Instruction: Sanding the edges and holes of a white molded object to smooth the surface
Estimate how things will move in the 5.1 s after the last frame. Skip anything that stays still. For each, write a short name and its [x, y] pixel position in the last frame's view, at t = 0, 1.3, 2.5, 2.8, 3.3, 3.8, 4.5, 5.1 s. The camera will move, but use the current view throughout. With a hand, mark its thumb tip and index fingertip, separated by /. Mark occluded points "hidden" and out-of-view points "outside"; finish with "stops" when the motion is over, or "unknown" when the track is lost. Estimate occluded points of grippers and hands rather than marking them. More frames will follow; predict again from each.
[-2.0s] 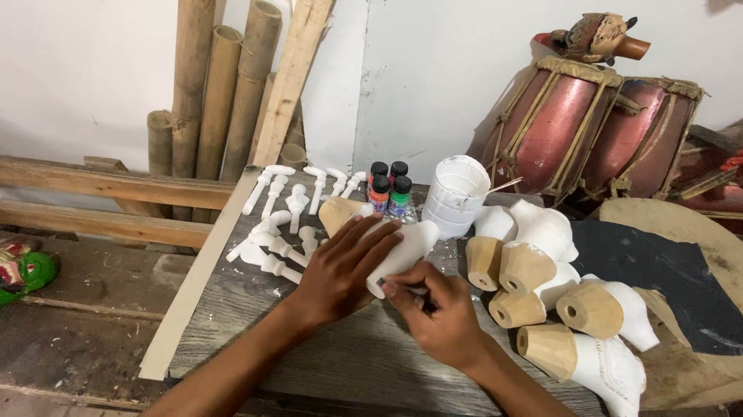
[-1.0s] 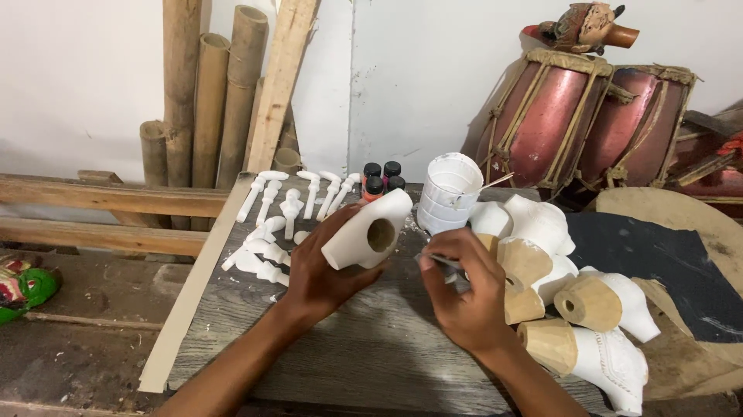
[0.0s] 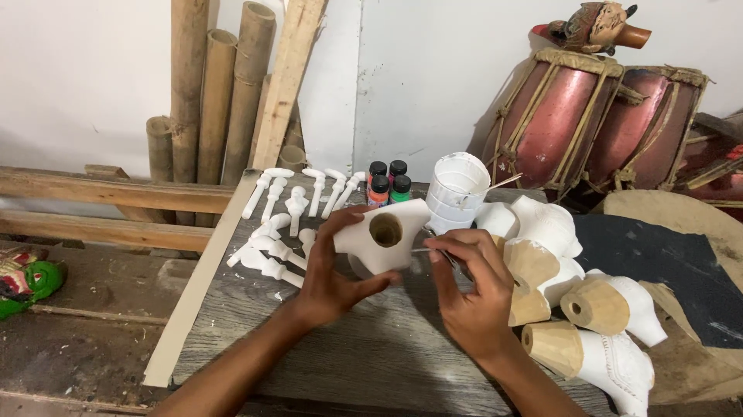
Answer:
small folded gray sandpaper: [432, 251] [408, 241] [434, 248] [419, 237] [413, 247] stops
left hand: [395, 280]/[359, 215] [389, 269]/[346, 207] [394, 270]/[348, 211] [392, 270]/[345, 208] [393, 265]/[345, 203] [391, 267]/[345, 205] [392, 264]/[344, 201] [393, 272]/[344, 210]
right hand: [435, 253]/[430, 241] [412, 267]/[397, 255] [441, 249]/[439, 239] [417, 253]/[428, 250] [408, 257]/[410, 249] [404, 266]/[411, 254] [407, 270]/[421, 240] [423, 249]/[419, 245]

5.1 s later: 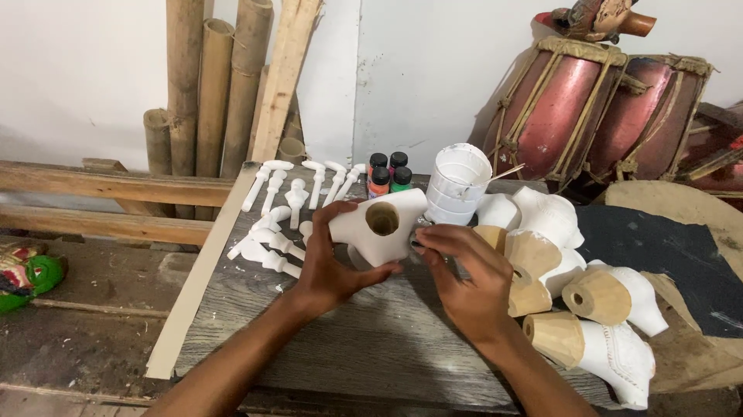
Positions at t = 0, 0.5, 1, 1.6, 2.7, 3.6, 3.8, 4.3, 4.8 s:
left hand: [393, 265]/[344, 203] [396, 263]/[348, 206] [394, 256]/[358, 190] [389, 249]/[372, 206] [402, 257]/[378, 229] [401, 271]/[368, 242] stops
right hand: [423, 241]/[419, 237] [426, 237]/[415, 235] [423, 232]/[427, 223] [406, 242]/[412, 248] [407, 248]/[413, 263] [430, 235]/[430, 259] [412, 248]/[421, 266] [418, 247]/[425, 268] [415, 244]/[416, 267]

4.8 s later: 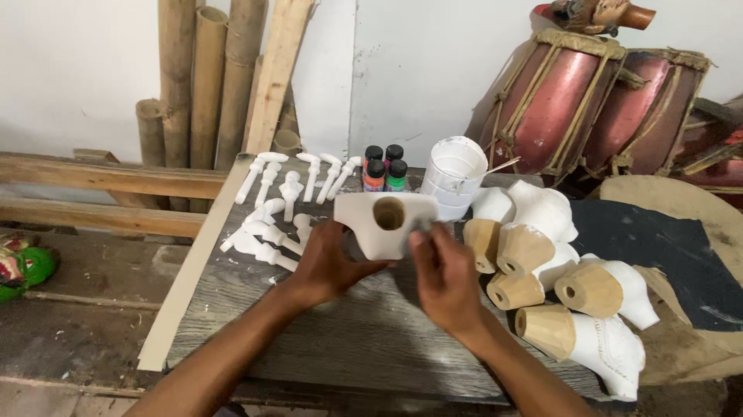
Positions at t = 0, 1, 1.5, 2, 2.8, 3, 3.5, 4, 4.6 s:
small folded gray sandpaper: [419, 228] [433, 216] [420, 227] [413, 234] [420, 231] [418, 231] [415, 230] [420, 231] [423, 230]
left hand: [394, 265]/[361, 236] [398, 260]/[363, 227] [401, 260]/[358, 228] [399, 264]/[355, 227] [391, 264]/[359, 216] stops
right hand: [408, 237]/[409, 259] [432, 222]/[432, 251] [403, 240]/[409, 262] [410, 243]/[422, 271] [413, 242]/[424, 271] [412, 245]/[431, 275] [409, 246]/[426, 273] [411, 244]/[435, 273] [419, 239]/[444, 271]

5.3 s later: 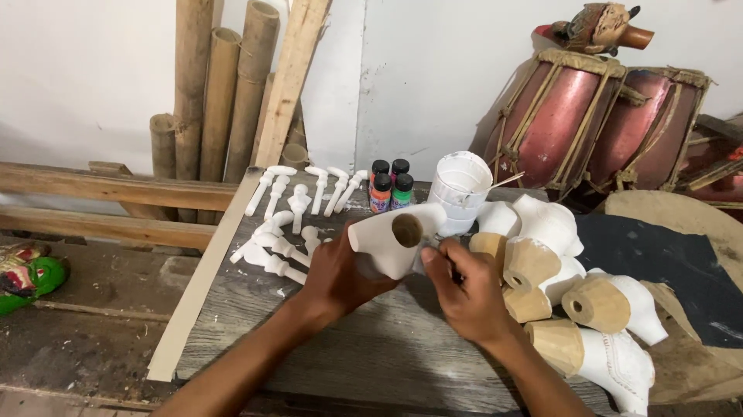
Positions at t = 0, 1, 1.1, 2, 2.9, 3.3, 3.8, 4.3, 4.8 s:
white wooden puppet torso: [394, 237] [400, 242] [400, 240] [408, 241] [396, 229] [395, 234] [416, 245] [401, 234] [402, 235]
small folded gray sandpaper: [431, 243] [430, 242] [428, 244] [419, 249] [438, 235] [425, 242] [408, 262] [437, 234] [436, 238]
left hand: [396, 281]/[370, 222] [401, 280]/[382, 222] [398, 281]/[379, 226] [403, 276]/[384, 237] [398, 272]/[364, 217] [401, 273]/[366, 224] [383, 273]/[388, 238] [399, 273]/[371, 221] [410, 274]/[372, 239]
right hand: [427, 254]/[447, 282] [428, 250]/[450, 286] [426, 252]/[450, 285] [412, 264]/[428, 283] [433, 249]/[442, 279] [418, 256]/[429, 279] [400, 276]/[418, 297] [431, 248]/[449, 278] [431, 245]/[438, 261]

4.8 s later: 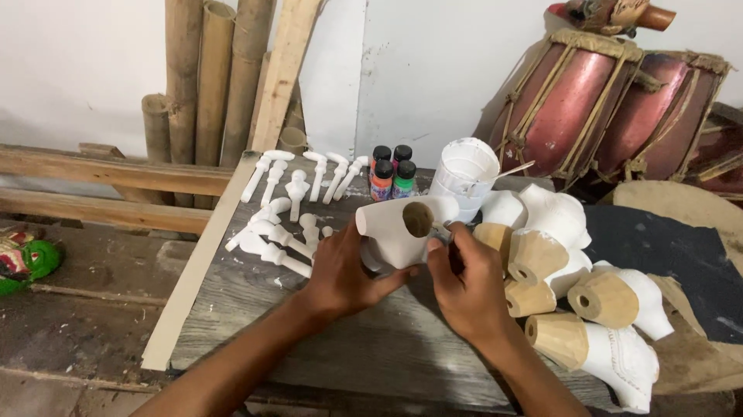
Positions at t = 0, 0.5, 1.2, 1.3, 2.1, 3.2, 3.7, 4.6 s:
white wooden puppet torso: [404, 229] [387, 216] [382, 215] stops
small folded gray sandpaper: [440, 234] [429, 219] [428, 231] [427, 226] [419, 225] [417, 221] [419, 220] [414, 226]
left hand: [412, 271]/[372, 233] [402, 256]/[367, 213] [399, 243]/[362, 199] [405, 249]/[368, 229] [399, 253]/[364, 239] [406, 252]/[365, 230] [400, 248]/[368, 231] [401, 250]/[365, 238]
right hand: [435, 241]/[441, 258] [426, 229]/[427, 213] [419, 235]/[418, 222] [422, 228]/[422, 220] [420, 234]/[414, 227] [414, 226]/[411, 216] [418, 220]/[413, 211] [411, 233]/[414, 227]

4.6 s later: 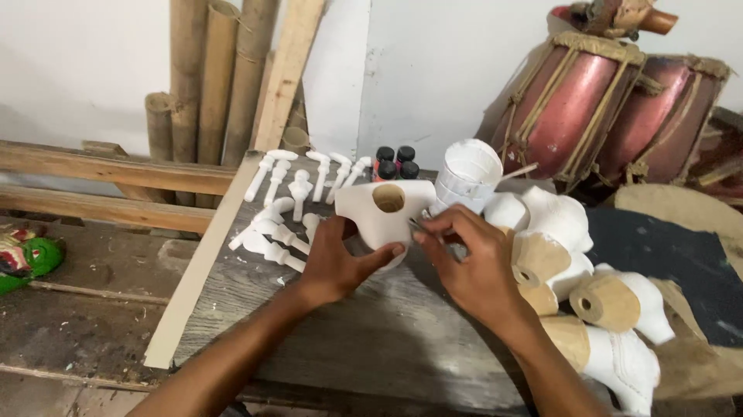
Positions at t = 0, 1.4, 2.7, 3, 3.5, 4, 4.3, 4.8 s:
small folded gray sandpaper: [420, 226] [420, 237] [422, 230] [423, 245] [419, 236] [421, 225] [421, 245] [419, 249]
right hand: [417, 233]/[420, 227] [421, 242]/[428, 241] [423, 237]/[427, 241] [421, 254]/[425, 251] [425, 244]/[426, 243] [421, 235]/[429, 237] [421, 257]/[426, 256] [418, 262]/[418, 259]

